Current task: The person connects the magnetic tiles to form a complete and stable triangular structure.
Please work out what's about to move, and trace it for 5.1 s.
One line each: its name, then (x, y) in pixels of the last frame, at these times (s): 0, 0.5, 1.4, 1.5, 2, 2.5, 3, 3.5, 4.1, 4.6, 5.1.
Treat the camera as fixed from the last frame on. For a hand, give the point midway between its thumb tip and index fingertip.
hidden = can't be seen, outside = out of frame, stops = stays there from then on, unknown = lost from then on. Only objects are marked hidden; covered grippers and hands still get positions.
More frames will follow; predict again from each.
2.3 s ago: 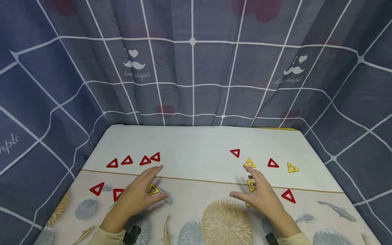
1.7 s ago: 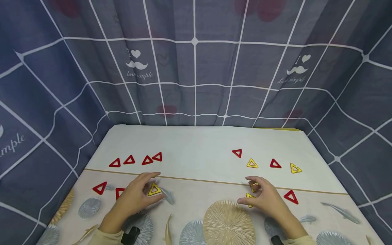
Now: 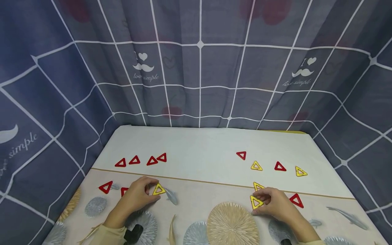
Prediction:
yellow triangular magnetic tile: (159, 191) (159, 190) (163, 189) (165, 189) (175, 190) (188, 191) (200, 194) stops
left hand: (156, 192) (157, 192) (162, 191) (164, 191) (174, 193) (188, 193) (200, 196) stops

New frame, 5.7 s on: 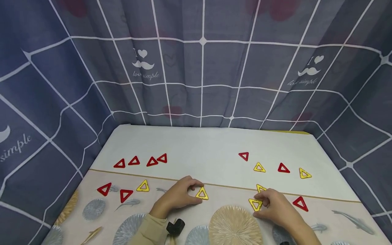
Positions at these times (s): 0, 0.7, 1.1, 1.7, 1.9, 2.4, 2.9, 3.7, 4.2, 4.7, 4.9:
yellow triangular magnetic tile: (255, 204) (255, 204) (255, 203) (236, 192) (228, 192) (216, 192) (207, 193) (206, 192) (205, 193) stops
right hand: (253, 211) (253, 211) (252, 210) (233, 198) (225, 196) (213, 197) (205, 196) stops

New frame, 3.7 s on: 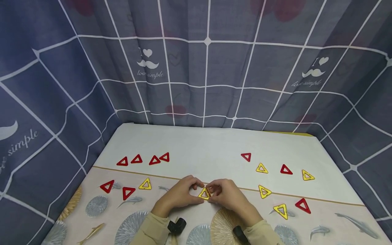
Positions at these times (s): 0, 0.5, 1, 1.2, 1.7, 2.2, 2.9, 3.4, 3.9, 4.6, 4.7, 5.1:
yellow triangular magnetic tile: (265, 192) (265, 192) (265, 192) (265, 192) (265, 192) (265, 192) (265, 192) (265, 192) (265, 191) (256, 188) (251, 187) (235, 188)
right hand: (207, 197) (207, 198) (208, 199) (208, 198) (208, 198) (226, 194) (262, 191) (262, 191) (263, 194) (252, 192) (248, 192) (232, 193)

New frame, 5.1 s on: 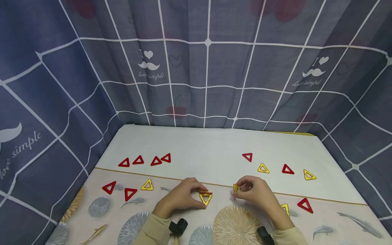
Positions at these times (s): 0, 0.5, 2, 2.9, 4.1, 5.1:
yellow triangular magnetic tile: (236, 188) (221, 193) (210, 197) (209, 195) (204, 195) (204, 195)
right hand: (234, 193) (218, 199) (210, 204) (212, 200) (270, 206) (283, 213)

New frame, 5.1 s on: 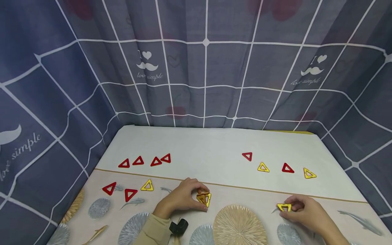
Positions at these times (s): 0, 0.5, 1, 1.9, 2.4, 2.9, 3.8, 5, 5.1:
yellow triangular magnetic tile: (206, 200) (206, 200) (206, 200) (206, 199) (205, 198) (206, 199) (207, 199) (188, 195) (187, 194)
yellow triangular magnetic tile: (202, 199) (201, 199) (201, 199) (202, 198) (202, 197) (202, 197) (203, 198) (184, 194) (183, 193)
yellow triangular magnetic tile: (204, 195) (204, 195) (204, 195) (204, 194) (204, 194) (204, 194) (206, 193) (186, 190) (185, 189)
yellow triangular magnetic tile: (284, 208) (270, 195) (245, 193) (212, 195) (209, 196) (209, 196) (209, 196) (191, 192) (190, 191)
right hand: (283, 211) (268, 200) (243, 197) (209, 200) (207, 201) (207, 201) (225, 196) (309, 204) (308, 204)

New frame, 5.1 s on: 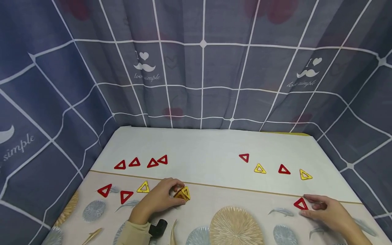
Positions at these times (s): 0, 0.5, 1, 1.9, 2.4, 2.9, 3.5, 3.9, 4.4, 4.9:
yellow triangular magnetic tile: (184, 195) (184, 195) (184, 195) (184, 194) (185, 194) (184, 195) (182, 192) (180, 185) stops
yellow triangular magnetic tile: (179, 195) (179, 195) (179, 194) (180, 193) (181, 193) (181, 194) (179, 192) (177, 185) stops
yellow triangular magnetic tile: (182, 191) (182, 191) (182, 190) (182, 189) (184, 189) (182, 190) (180, 188) (178, 181) stops
yellow triangular magnetic tile: (186, 193) (186, 193) (186, 192) (187, 191) (187, 191) (186, 193) (184, 190) (182, 182) stops
red triangular magnetic tile: (301, 204) (301, 203) (281, 197) (230, 195) (225, 197) stops
left hand: (183, 197) (183, 196) (184, 196) (185, 194) (188, 195) (186, 197) (185, 194) (181, 185) (149, 184) (144, 189)
right hand: (304, 205) (302, 206) (282, 200) (228, 197) (223, 199) stops

